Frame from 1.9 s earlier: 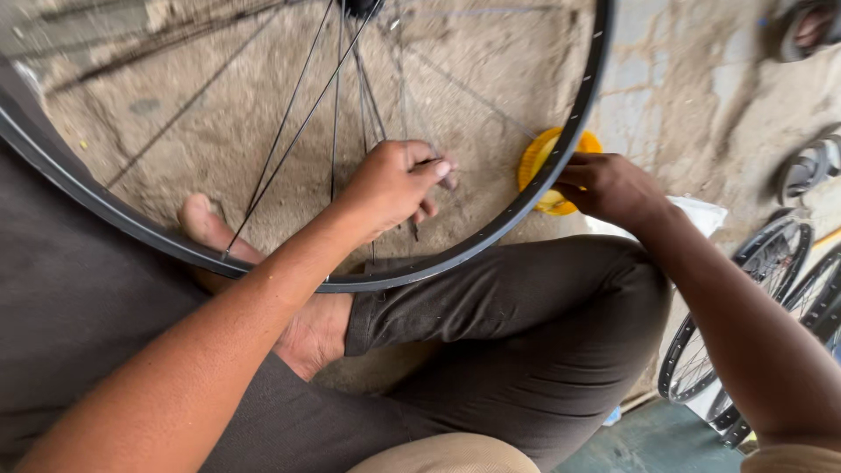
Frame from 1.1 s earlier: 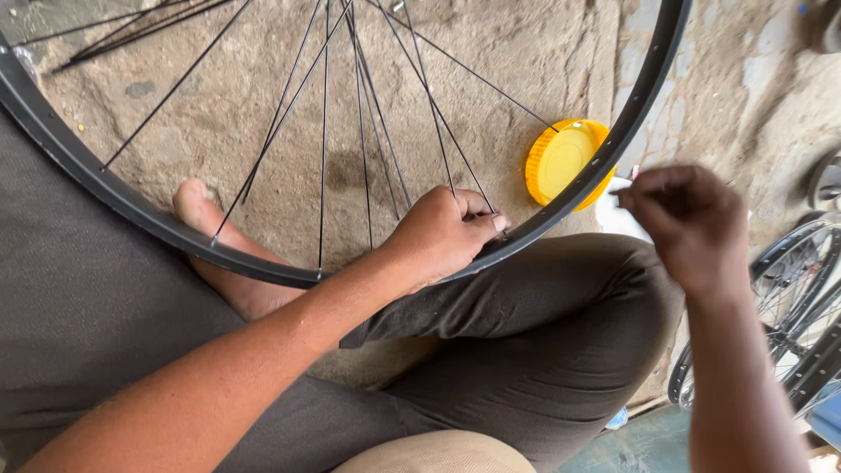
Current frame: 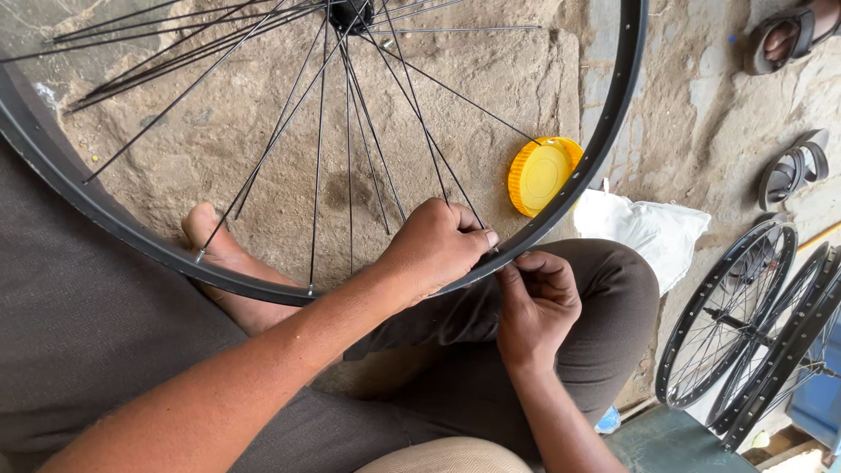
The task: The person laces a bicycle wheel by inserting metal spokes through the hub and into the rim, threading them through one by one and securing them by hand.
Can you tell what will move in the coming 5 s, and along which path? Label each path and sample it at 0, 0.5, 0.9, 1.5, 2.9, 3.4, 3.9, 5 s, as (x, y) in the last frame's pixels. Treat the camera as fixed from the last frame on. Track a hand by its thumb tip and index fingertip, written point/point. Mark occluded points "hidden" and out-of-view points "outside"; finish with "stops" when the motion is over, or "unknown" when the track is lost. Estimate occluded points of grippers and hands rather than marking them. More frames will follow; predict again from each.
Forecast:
black bicycle wheel with spokes: (350, 16) outside (357, 6) (374, 19) (383, 6) (376, 7) (361, 12) (360, 17)
left hand: (493, 237)/(484, 246) (502, 246)/(487, 256) (499, 250)/(463, 262) (487, 252)/(463, 261) (480, 257)/(474, 264) (488, 259)/(483, 267) (423, 227)/(397, 202) (500, 229)/(487, 232)
right hand: (505, 264)/(520, 262) (511, 268)/(527, 265) (504, 277)/(521, 269) (531, 268)/(537, 267) (593, 193)/(587, 176) (548, 209)/(550, 198) (586, 186)/(591, 177) (502, 271)/(509, 275)

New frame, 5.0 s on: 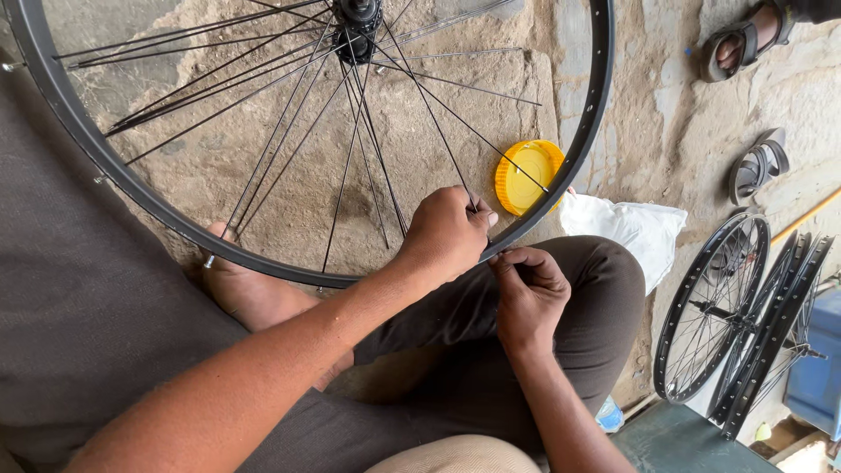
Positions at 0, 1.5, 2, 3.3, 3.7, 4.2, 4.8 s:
black bicycle wheel with spokes: (353, 33) (352, 37) (352, 23) (360, 26) (365, 35) (369, 35) (364, 17)
left hand: (491, 215)/(480, 220) (486, 235)/(468, 232) (481, 237)/(460, 232) (466, 240)/(446, 236) (457, 249)/(442, 249) (306, 247)/(283, 242) (398, 113)/(394, 99)
right hand: (497, 256)/(503, 258) (478, 257)/(481, 251) (474, 254)/(474, 250) (520, 254)/(526, 245) (519, 238)/(519, 208) (361, 301)/(363, 286) (448, 74)/(448, 71)

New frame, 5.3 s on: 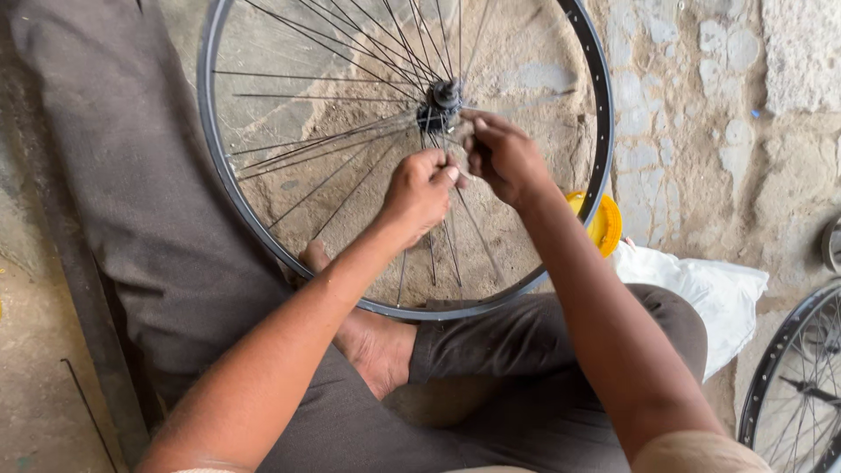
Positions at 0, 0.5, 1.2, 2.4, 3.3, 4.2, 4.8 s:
black bicycle wheel with spokes: (440, 108) (442, 112) (424, 126) (412, 143) (394, 154) (395, 152) (412, 131)
left hand: (455, 172)/(460, 178) (456, 177)/(460, 181) (489, 249)/(495, 250) (481, 250)/(488, 250) (518, 271)/(513, 285) (517, 274)/(511, 283) (522, 278)/(513, 282)
right hand: (483, 124)/(465, 116) (507, 89)/(513, 106) (615, 256)/(607, 242) (591, 257)/(589, 250) (536, 317)/(535, 308) (530, 298)/(539, 301) (532, 298)/(541, 297)

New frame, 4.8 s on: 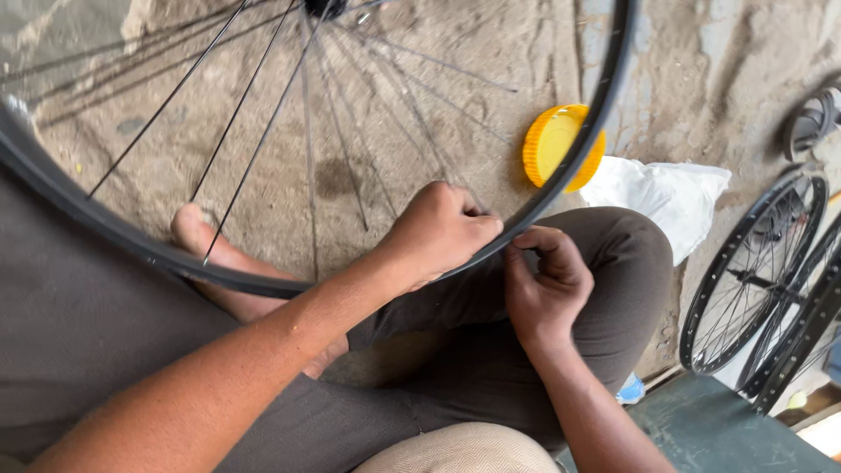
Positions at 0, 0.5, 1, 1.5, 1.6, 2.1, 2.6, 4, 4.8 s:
black bicycle wheel with spokes: (323, 13) outside outside outside outside outside outside outside outside
left hand: (495, 222)/(485, 224) (503, 224)/(495, 226) (493, 227)/(488, 227) (488, 226)/(473, 238) (496, 229)/(494, 228) (478, 228)/(471, 238) (491, 229)/(485, 236) (393, 213)/(391, 206) (523, 111)/(516, 120)
right hand: (508, 244)/(520, 242) (602, 209)/(611, 192) (636, 135)/(624, 125) (636, 140)/(625, 121) (630, 147)/(617, 123) (630, 143)/(617, 121) (609, 158)/(601, 143) (556, 122)/(549, 109) (523, 145)/(527, 143)

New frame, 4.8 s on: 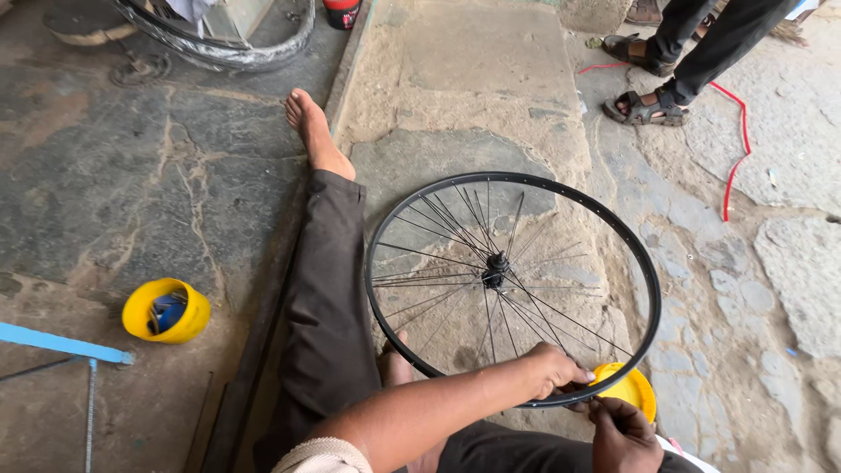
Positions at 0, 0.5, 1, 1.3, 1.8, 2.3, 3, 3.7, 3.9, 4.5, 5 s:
black bicycle wheel with spokes: (497, 273) (467, 261) (470, 256) (492, 258) stops
left hand: (595, 376)/(592, 383) (571, 358)/(567, 361) (571, 353)/(571, 355) (585, 359)/(585, 361) (585, 359)/(583, 361) (585, 358)/(584, 362) (576, 353)/(571, 357) (582, 361)/(574, 365) (581, 361)/(568, 376) (580, 357)/(566, 369) (570, 347)/(570, 354)
right hand: (598, 404)/(602, 403) (590, 387)/(596, 387) (581, 378)/(589, 379) (590, 380)/(597, 382) (585, 377)/(601, 370) (590, 383)/(604, 378) (583, 381)/(583, 377) stops

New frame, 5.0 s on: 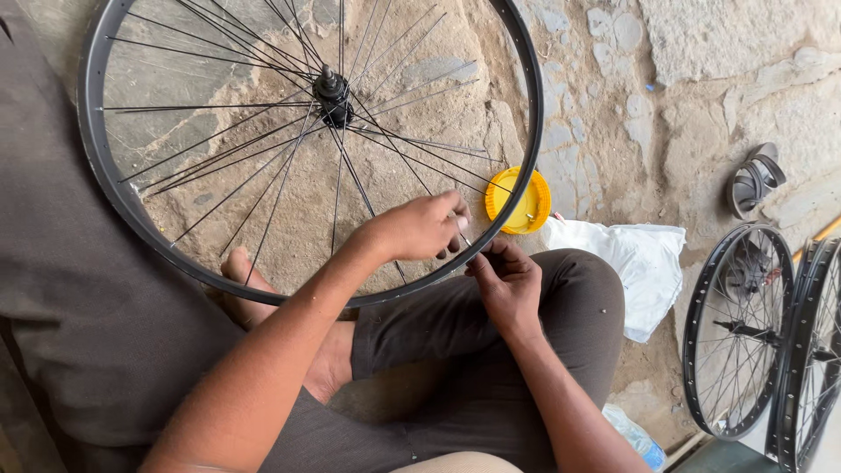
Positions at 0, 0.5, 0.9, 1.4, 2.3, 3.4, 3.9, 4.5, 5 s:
black bicycle wheel with spokes: (334, 100) (335, 99) (318, 101) (329, 161) (322, 92) (332, 90) (324, 90) (316, 78) (328, 102)
left hand: (461, 220)/(458, 219) (475, 232)/(456, 251) (451, 252)/(449, 245) (249, 353)/(285, 324) (353, 170)/(359, 159) (337, 147)/(346, 157) (348, 158)/(350, 160) (383, 199)/(393, 193) (397, 214)/(403, 213)
right hand: (474, 254)/(476, 247) (473, 253)/(473, 252) (508, 233)/(504, 203) (377, 363)/(353, 345) (413, 104)/(407, 88) (368, 79)/(370, 95) (418, 140)/(415, 148) (451, 276)/(442, 258) (528, 216)/(534, 206)

